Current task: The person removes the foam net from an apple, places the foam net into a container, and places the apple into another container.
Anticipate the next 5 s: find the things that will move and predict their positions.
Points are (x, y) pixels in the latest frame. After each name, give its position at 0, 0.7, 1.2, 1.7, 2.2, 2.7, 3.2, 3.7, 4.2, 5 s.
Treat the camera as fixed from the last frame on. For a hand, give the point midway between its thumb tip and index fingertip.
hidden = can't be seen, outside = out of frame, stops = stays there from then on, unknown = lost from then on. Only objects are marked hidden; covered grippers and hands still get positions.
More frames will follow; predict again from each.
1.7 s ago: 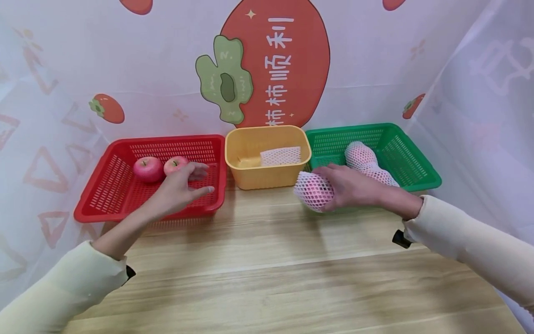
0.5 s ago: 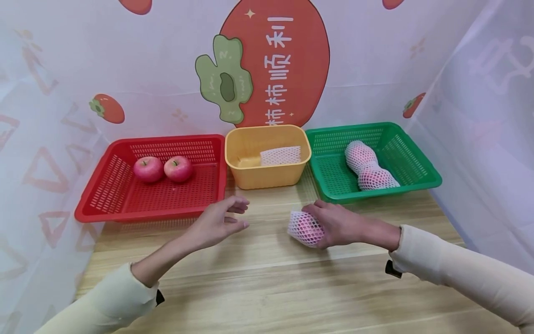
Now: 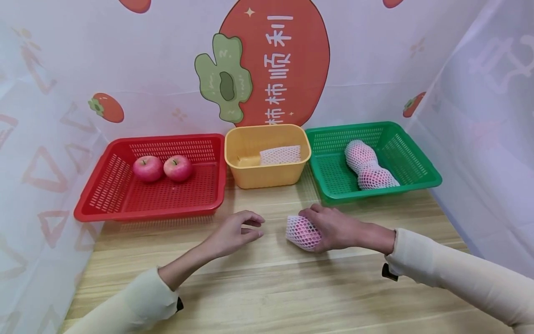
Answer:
red apple: (306, 233) (303, 236) (300, 238) (300, 240) (299, 239) (299, 240) (297, 238) (292, 234) (285, 232) (272, 226)
white foam net: (303, 233) (299, 235) (297, 237) (297, 239) (296, 238) (297, 239) (295, 238) (293, 235) (290, 232) (291, 221)
left hand: (259, 229) (280, 234) (283, 236) (284, 238) (281, 236) (283, 237) (285, 242) (288, 238) (286, 236) (277, 225)
right hand: (303, 234) (300, 237) (298, 239) (298, 241) (298, 242) (296, 243) (294, 239) (292, 234) (288, 231) (300, 216)

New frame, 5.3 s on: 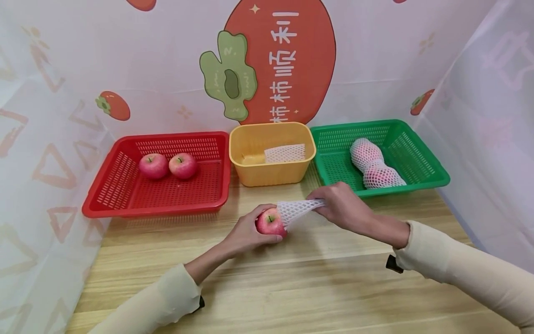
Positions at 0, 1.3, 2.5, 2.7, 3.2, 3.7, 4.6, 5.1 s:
red apple: (272, 225) (242, 193) (205, 160) (203, 159) (205, 162) (209, 163) stops
white foam net: (296, 211) (289, 138) (279, 147) (279, 149) stops
left hand: (276, 222) (244, 192) (206, 154) (203, 153) (205, 158) (208, 161) stops
right hand: (306, 206) (297, 135) (282, 144) (282, 148) (288, 139) (308, 138) (381, 172) (377, 183)

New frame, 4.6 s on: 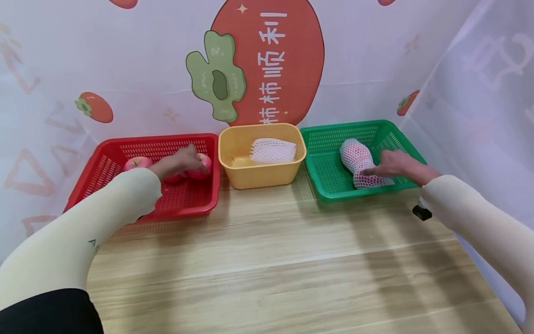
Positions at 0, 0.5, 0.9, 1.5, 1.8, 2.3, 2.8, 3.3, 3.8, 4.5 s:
red apple: (370, 178) (368, 177) (368, 175) (370, 172) (374, 169) (372, 161) (350, 164) (326, 181) (301, 203) (283, 230)
white foam net: (372, 179) (367, 176) (367, 174) (368, 173) (373, 170) (372, 162) (348, 164) (322, 180) (296, 204) (279, 230)
left hand: (198, 165) (197, 167) (198, 167) (195, 157) (192, 154) (191, 153) (198, 160) (209, 176) (228, 201) (240, 230)
right hand: (370, 172) (366, 183) (363, 183) (365, 180) (369, 172) (366, 164) (347, 166) (320, 182) (296, 203) (278, 229)

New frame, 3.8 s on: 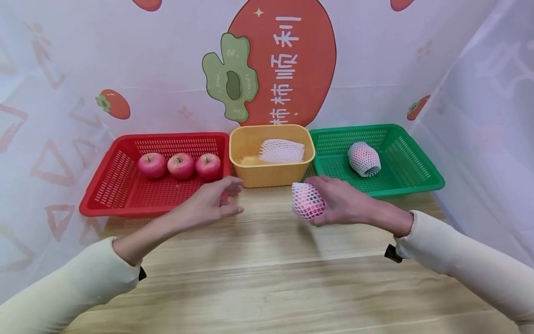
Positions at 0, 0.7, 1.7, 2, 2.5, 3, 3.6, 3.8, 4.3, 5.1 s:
red apple: (310, 202) (292, 228) (283, 241) (282, 243) (280, 243) (276, 245) (269, 240) (265, 236) (257, 233) (244, 224)
white foam net: (308, 201) (290, 227) (280, 240) (280, 242) (278, 243) (277, 245) (276, 241) (275, 236) (278, 231) (288, 180)
left hand: (238, 198) (249, 227) (263, 239) (267, 243) (267, 247) (269, 248) (266, 244) (263, 237) (260, 234) (245, 223)
right hand: (304, 203) (286, 228) (277, 241) (276, 243) (274, 243) (272, 245) (274, 239) (275, 234) (284, 233) (292, 182)

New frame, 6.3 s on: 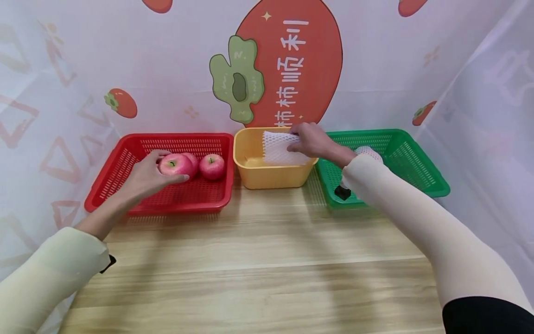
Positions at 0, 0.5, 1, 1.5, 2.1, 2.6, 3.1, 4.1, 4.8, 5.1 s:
red apple: (176, 169) (155, 174) (148, 180) (145, 185) (146, 190) (145, 190) stops
white foam net: (368, 153) (368, 153) (368, 153) (368, 153) (368, 153) (368, 153) (360, 163) (359, 162) (361, 158) (354, 156)
left hand: (173, 164) (151, 171) (142, 176) (139, 184) (140, 189) unknown
right hand: (282, 144) (282, 145) (288, 137) (319, 135) (352, 139) (368, 161) (364, 163) (363, 159) (364, 157) (358, 156)

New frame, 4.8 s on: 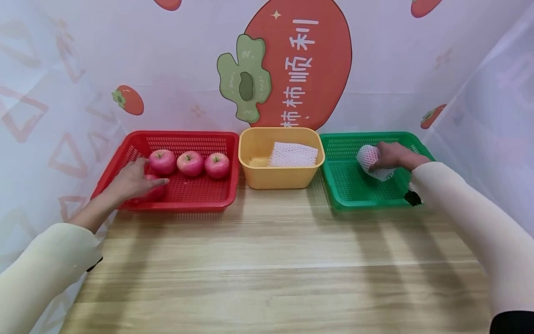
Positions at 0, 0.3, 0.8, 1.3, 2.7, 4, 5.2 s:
red apple: (372, 160) (366, 157) (358, 152) (343, 170) (300, 224) (291, 234) (278, 235)
white foam net: (374, 162) (368, 160) (357, 154) (340, 171) (296, 227) (290, 236) (288, 238)
left hand: (151, 172) (162, 167) (186, 169) (212, 181) (263, 222) (282, 234) (274, 236)
right hand: (371, 160) (365, 158) (357, 155) (338, 173) (295, 225) (286, 234) (289, 233)

